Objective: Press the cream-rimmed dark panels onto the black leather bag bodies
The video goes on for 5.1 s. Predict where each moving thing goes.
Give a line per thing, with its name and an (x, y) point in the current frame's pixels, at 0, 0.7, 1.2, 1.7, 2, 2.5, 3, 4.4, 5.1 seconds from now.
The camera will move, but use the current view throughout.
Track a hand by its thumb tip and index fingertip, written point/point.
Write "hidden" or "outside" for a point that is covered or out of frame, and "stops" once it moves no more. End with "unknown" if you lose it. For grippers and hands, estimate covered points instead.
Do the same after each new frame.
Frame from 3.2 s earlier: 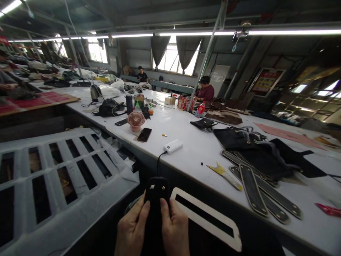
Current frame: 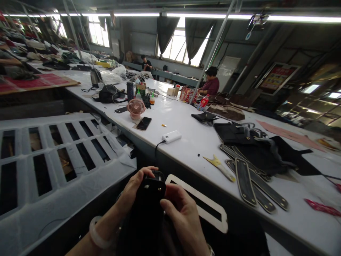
cream-rimmed dark panel with studs: (148, 215) (146, 224) (145, 236) (148, 214) (143, 209) (139, 211) (140, 208) (145, 206) (141, 208)
black leather bag body: (163, 240) (131, 234) (163, 214) (135, 236) (135, 235) (127, 241) (131, 236) (144, 224) (137, 232)
left hand: (141, 170)/(153, 180) (136, 170)/(150, 180) (155, 185)/(151, 184) (153, 179)/(152, 179) (131, 168)/(147, 177) (135, 173)/(142, 175) (140, 172)/(143, 171) (141, 195)/(139, 174) (140, 184)/(142, 175)
right hand: (162, 203)/(160, 197) (159, 222)/(156, 234) unknown

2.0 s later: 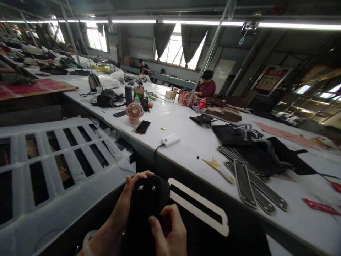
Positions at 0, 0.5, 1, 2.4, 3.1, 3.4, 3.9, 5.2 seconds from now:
cream-rimmed dark panel with studs: (143, 215) (140, 218) (140, 215) (145, 212) (141, 215) (138, 212) (141, 213) (141, 173)
black leather bag body: (136, 243) (128, 250) (132, 244) (144, 231) (138, 240) (133, 238) (136, 243) (108, 205)
left hand: (131, 174)/(147, 182) (134, 179)/(142, 180) (139, 178)/(142, 176) (141, 201)/(139, 179) (140, 190)/(142, 180) (135, 191)/(135, 178) (136, 203)/(136, 191) (111, 180)/(107, 161)
right hand: (156, 214)/(160, 221) (144, 224)/(150, 219) (147, 208)/(154, 199) (156, 190)/(160, 175) (151, 187)/(151, 182) (146, 196)/(151, 187) (145, 208)/(146, 212) (154, 182)/(147, 186)

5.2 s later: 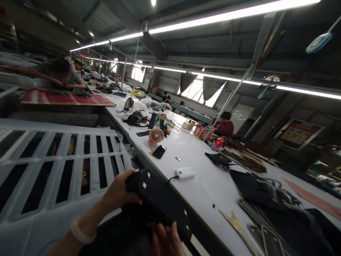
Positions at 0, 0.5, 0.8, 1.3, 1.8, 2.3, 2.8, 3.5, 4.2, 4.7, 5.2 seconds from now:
cream-rimmed dark panel with studs: (165, 203) (157, 234) (162, 232) (164, 237) (165, 243) (168, 251) (169, 255) (171, 255) (178, 244) outside outside
black leather bag body: (133, 228) (135, 244) (144, 254) outside outside outside outside outside outside outside outside
left hand: (140, 200)/(139, 179) (152, 207)/(155, 191) (150, 225)/(157, 203) (161, 223)/(167, 203) (159, 225)/(162, 204) (161, 226)/(164, 207) (169, 233)/(169, 207) (162, 209)/(175, 215) (169, 215)/(178, 225) (175, 227)/(177, 229) (168, 213)/(179, 221)
right hand: (175, 219)/(166, 221) (167, 231)/(162, 218) unknown

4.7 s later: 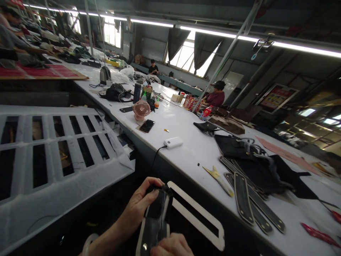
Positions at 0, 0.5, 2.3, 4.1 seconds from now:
cream-rimmed dark panel with studs: (152, 231) (157, 220) hidden (148, 212)
black leather bag body: (133, 242) (148, 242) hidden (142, 237)
left hand: (157, 189)/(160, 190) (149, 179)/(162, 183) unknown

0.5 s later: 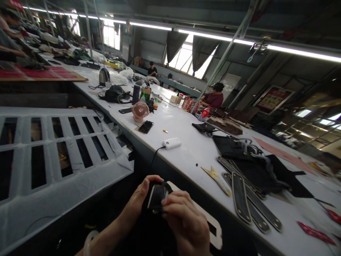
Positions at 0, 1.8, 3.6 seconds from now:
cream-rimmed dark panel with studs: (155, 217) hidden (147, 211)

